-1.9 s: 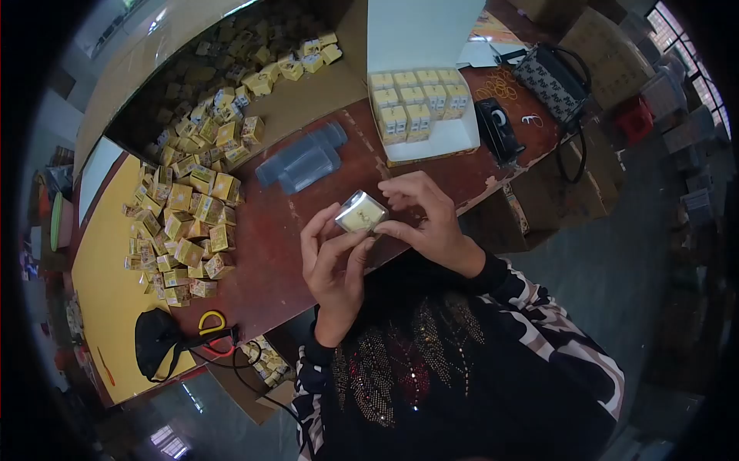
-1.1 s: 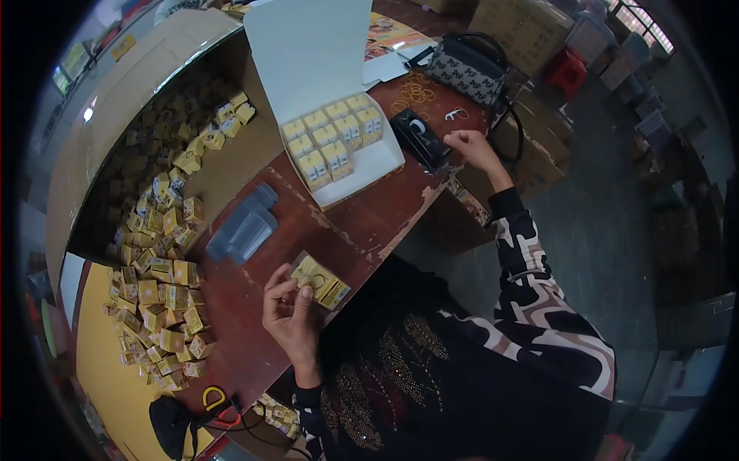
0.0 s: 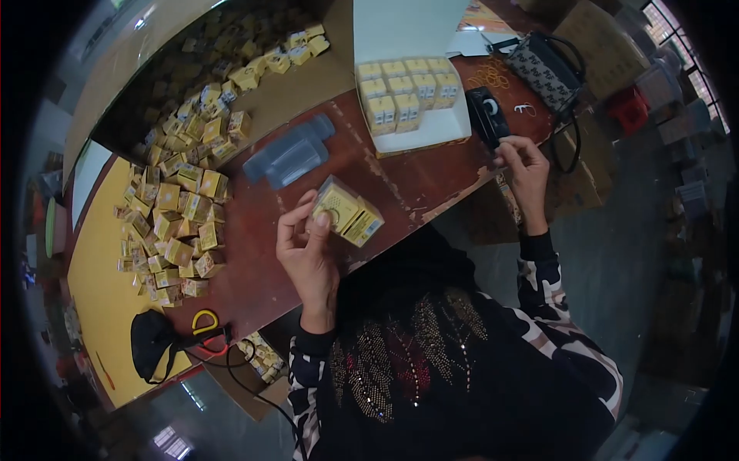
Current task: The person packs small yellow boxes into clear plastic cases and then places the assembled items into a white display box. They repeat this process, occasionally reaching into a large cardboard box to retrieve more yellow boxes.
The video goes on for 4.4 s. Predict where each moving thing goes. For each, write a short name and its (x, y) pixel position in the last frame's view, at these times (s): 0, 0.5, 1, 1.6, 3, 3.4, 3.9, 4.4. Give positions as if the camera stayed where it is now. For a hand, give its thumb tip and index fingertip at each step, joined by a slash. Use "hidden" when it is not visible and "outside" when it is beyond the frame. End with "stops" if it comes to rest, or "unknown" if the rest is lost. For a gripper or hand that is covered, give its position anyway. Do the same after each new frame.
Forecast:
clear plastic case packed with yellow items: (348, 212) (344, 210) (343, 213) (324, 202) (431, 101) (430, 109) stops
clear plastic case: hidden hidden hidden hidden (296, 151) (269, 159) (291, 225) (284, 262)
left hand: (320, 217)/(309, 205) (323, 218)/(309, 209) (314, 213)/(309, 205) (337, 224)/(326, 221) (289, 154)/(272, 127) (274, 163)/(267, 155) (286, 226)/(263, 201) (269, 274)/(257, 256)
right hand: (503, 147)/(500, 143) (375, 233)/(370, 179) (374, 236)/(363, 226) (373, 170)/(360, 152) (436, 116)/(420, 87) (336, 129)/(327, 110) (312, 223)/(285, 194) (250, 194)/(236, 167)

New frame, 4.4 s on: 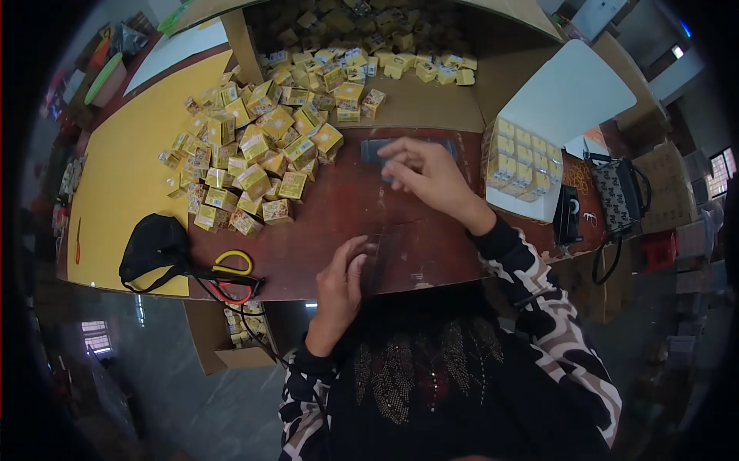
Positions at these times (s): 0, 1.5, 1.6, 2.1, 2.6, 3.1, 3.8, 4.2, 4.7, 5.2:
clear plastic case: (387, 254) (383, 247) (383, 245) (380, 249) (393, 246) (396, 249) (407, 254) (411, 253) (419, 248) (435, 243)
small yellow box with barcode: hidden (448, 205) (448, 210) (442, 212) (443, 215) (435, 214) (432, 229) (440, 227) (430, 230) (439, 240)
left hand: (365, 257)/(359, 235) (377, 266)/(363, 234) (376, 264)/(363, 233) (374, 263)/(359, 235) (393, 264)/(374, 228) (410, 266)/(392, 228) (417, 269)/(399, 227) (423, 271)/(406, 227) (425, 262)/(406, 214) (434, 260)/(424, 219)
right hand: (388, 176)/(381, 143) (465, 192)/(441, 185) (456, 194)/(437, 191) (451, 219)/(443, 207) (443, 228)/(444, 202) (442, 228)/(441, 204) (449, 240)/(438, 221) (458, 236)/(447, 217) (443, 240)/(434, 219) (447, 239)/(442, 230)

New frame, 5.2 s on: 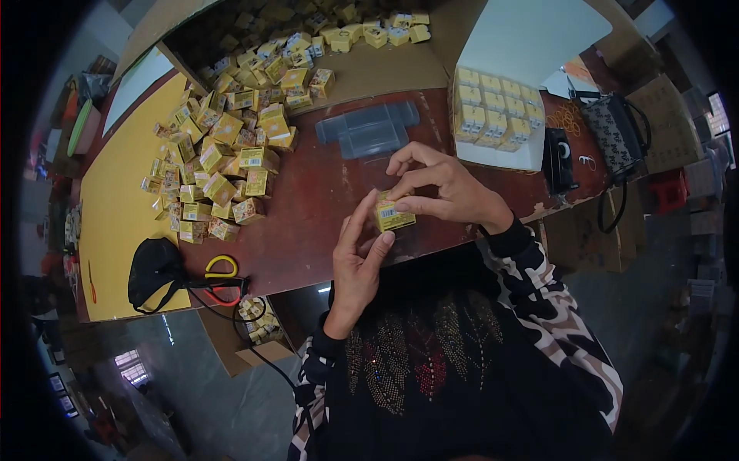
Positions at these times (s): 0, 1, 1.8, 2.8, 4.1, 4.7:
clear plastic case: (390, 216) (387, 215) (385, 220) (325, 209) (299, 233) (322, 225)
small yellow box with barcode: (394, 212) (388, 214) (386, 221) (321, 207) (286, 228) (303, 218)
yellow and white keychain toy: hidden hidden hidden hidden (373, 194) (391, 194)
left hand: (392, 234)/(374, 192) (389, 237)/(357, 189) (382, 240)/(368, 200) (320, 227)/(303, 207) (293, 249)/(268, 226) (306, 238)/(284, 214)
right hand: (402, 210)/(395, 201) (404, 213)/(406, 199) (390, 209)/(391, 207) (422, 36)/(413, 25) (389, 196)/(371, 172) (377, 249)/(363, 217)

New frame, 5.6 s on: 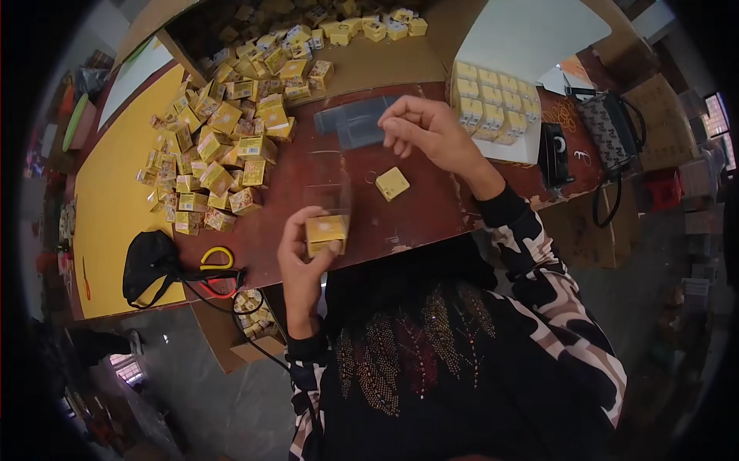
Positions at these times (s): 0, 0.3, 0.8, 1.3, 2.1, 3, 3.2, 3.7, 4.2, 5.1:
clear plastic case: (327, 216) (296, 207) (315, 205) (330, 211) (313, 213) (322, 211) (333, 212) (359, 218) (366, 214) (373, 240)
small yellow box with barcode: (327, 234) (301, 226) (320, 220) (332, 226) (317, 224) (326, 224) (336, 224) (361, 226) (376, 239) (378, 254)
yellow and white keychain toy: (393, 183) (390, 183) (393, 182) (414, 177) (475, 144) (399, 189) (396, 186) (363, 191) (363, 210) (367, 228)
left hand: (339, 244)/(320, 209) (304, 233)/(289, 202) (323, 231)/(304, 200) (337, 236)/(315, 206) (320, 233)/(298, 205) (330, 232)/(311, 206) (338, 231)/(317, 203) (366, 237)/(345, 203) (380, 240)/(338, 185) (370, 241)/(350, 214)
right hand: (386, 127)/(383, 126) (382, 207)/(387, 163) (405, 196)/(394, 164) (419, 195)/(409, 156) (458, 166)/(484, 128) (409, 207)/(398, 170) (406, 199)/(391, 177) (373, 203)/(368, 174) (384, 226)/(372, 174) (377, 237)/(377, 218)

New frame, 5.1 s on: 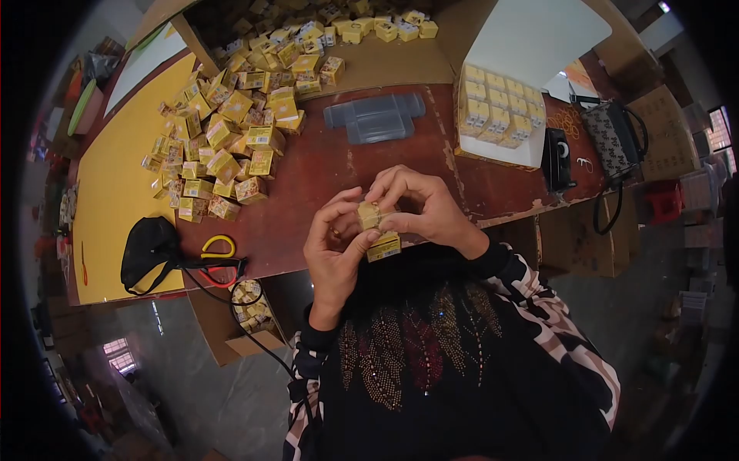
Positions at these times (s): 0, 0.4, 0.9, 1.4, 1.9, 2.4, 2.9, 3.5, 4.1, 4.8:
clear plastic case: (379, 230) (379, 230) (386, 231) (391, 228) (397, 226) (400, 231) (414, 218) (417, 216) (432, 208) (423, 194)
small yellow box with barcode: (383, 245) (384, 245) (389, 248) (394, 245) (400, 245) (402, 247) (416, 237) (420, 235) (434, 229) hidden
yellow and white keychain toy: (374, 218) (375, 217) (384, 220) (389, 218) (395, 216) (399, 222) (412, 207) (417, 205) (430, 197) (423, 193)
left hand: (376, 232)/(357, 204) (378, 231)/(358, 195) (385, 230)/(365, 192) (384, 223)/(375, 192) (389, 218)/(376, 185) (389, 219)/(385, 200) (403, 214)/(394, 200) (409, 211)/(399, 196) (419, 207)/(411, 188) (423, 217)/(425, 208)
right hand: (384, 228)/(384, 209) (382, 212)/(384, 205) (386, 204)/(387, 201) (392, 202)/(394, 200) (396, 198)/(397, 196) (405, 212)/(401, 208) (580, 156)/(580, 159) (586, 178)/(582, 179) (575, 190)/(573, 193) (476, 212)/(486, 151)

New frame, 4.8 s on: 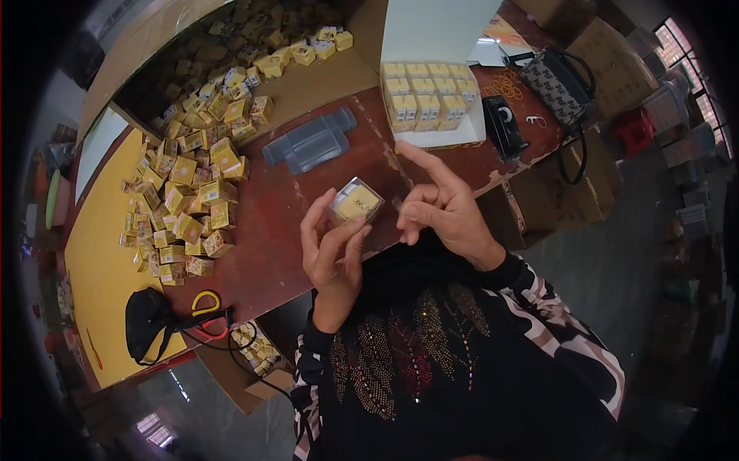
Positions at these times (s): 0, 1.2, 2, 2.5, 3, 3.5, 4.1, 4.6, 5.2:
clear plastic case: (356, 205) (368, 214) (373, 213) (362, 197) (359, 196) (366, 201) (422, 194) (463, 137) (472, 131)
small yellow box with barcode: hidden (377, 230) (382, 228) (374, 212) (373, 211) (377, 218) (417, 174) (447, 140) (456, 132)
yellow and white keychain toy: (356, 204) (364, 204) (368, 202) (354, 188) (351, 187) (359, 191) (423, 193) (475, 133) (483, 130)
left hand: (364, 227)/(361, 219) (356, 216)/(345, 205) (361, 212)/(348, 199) (343, 197)/(328, 184) (344, 202)/(327, 188) (347, 196)/(339, 186) (419, 222)/(401, 176) (397, 188)/(389, 165) (433, 195)/(407, 149)
right hand: (409, 208)/(405, 144) (529, 123)/(527, 122) (524, 152)/(522, 153) (470, 173)/(478, 135) (386, 220)/(383, 176) (393, 231)/(374, 197) (442, 206)/(423, 165) (492, 147)/(481, 112) (492, 145)/(492, 108)

